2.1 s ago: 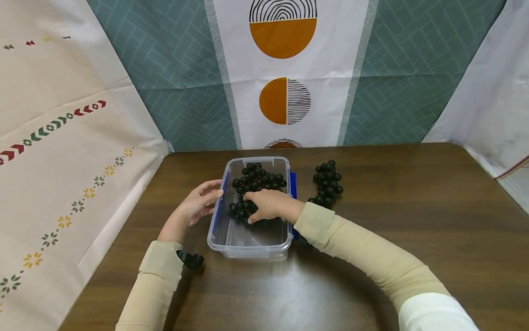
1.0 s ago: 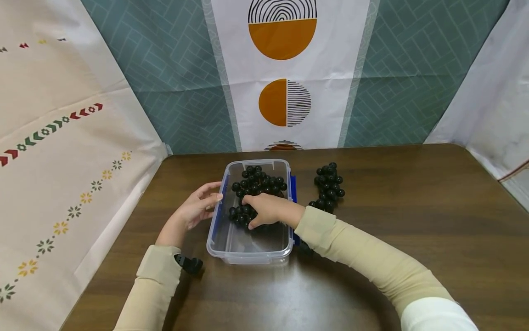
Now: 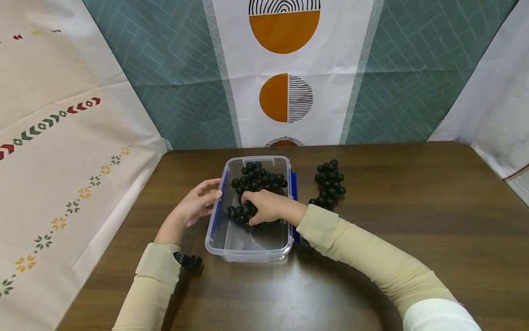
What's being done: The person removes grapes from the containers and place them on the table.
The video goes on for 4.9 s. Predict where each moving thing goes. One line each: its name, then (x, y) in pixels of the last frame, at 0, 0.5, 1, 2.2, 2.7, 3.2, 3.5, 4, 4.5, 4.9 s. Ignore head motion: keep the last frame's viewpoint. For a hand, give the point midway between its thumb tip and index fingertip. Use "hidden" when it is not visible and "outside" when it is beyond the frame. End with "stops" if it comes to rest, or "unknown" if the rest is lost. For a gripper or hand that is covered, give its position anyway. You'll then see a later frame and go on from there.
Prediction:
bunch of dark grapes: (254, 213) (254, 214) (254, 214) (254, 215) (252, 214) (252, 212) (252, 212) (252, 210) (251, 205) (253, 199)
right hand: (242, 214) (242, 214) (243, 215) (242, 215) (240, 213) (240, 209) (240, 209) (241, 205) (241, 200) (243, 193)

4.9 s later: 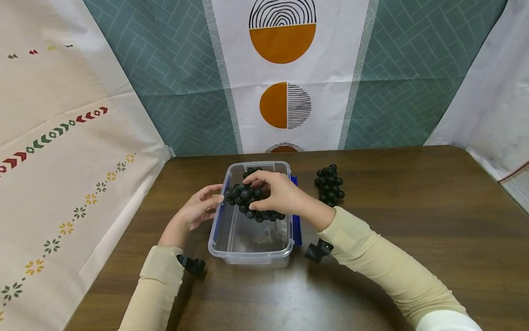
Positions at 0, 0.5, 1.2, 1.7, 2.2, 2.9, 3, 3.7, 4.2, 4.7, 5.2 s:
bunch of dark grapes: (254, 201) (259, 196) (277, 188) (295, 177) (318, 169) (341, 172) (343, 173) (359, 179) (361, 186) (363, 189) (366, 190)
right hand: (244, 196) (251, 189) (271, 176) (289, 166) (313, 157) (341, 156) (343, 157) (359, 164) (362, 171) (364, 175) (366, 174)

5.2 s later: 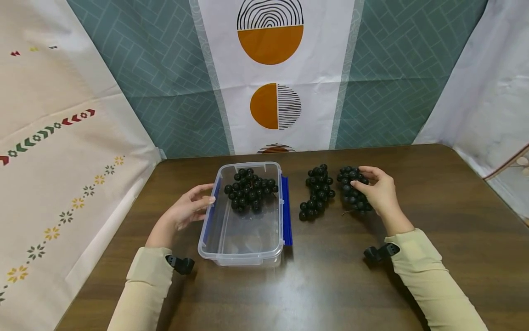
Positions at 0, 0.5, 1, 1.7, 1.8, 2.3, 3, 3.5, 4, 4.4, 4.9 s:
right hand: (355, 174) (356, 174) (355, 173) (357, 174) (357, 174) (358, 174) (352, 172) (341, 167) (333, 165) (325, 162) (307, 161)

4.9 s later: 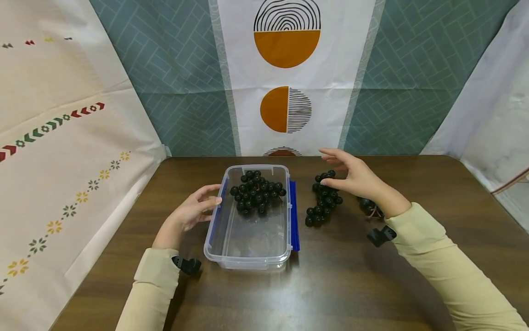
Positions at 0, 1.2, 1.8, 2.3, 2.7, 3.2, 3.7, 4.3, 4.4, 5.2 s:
right hand: (319, 166) (283, 174) (269, 177) (260, 181) (258, 180) (254, 180) (251, 178) stops

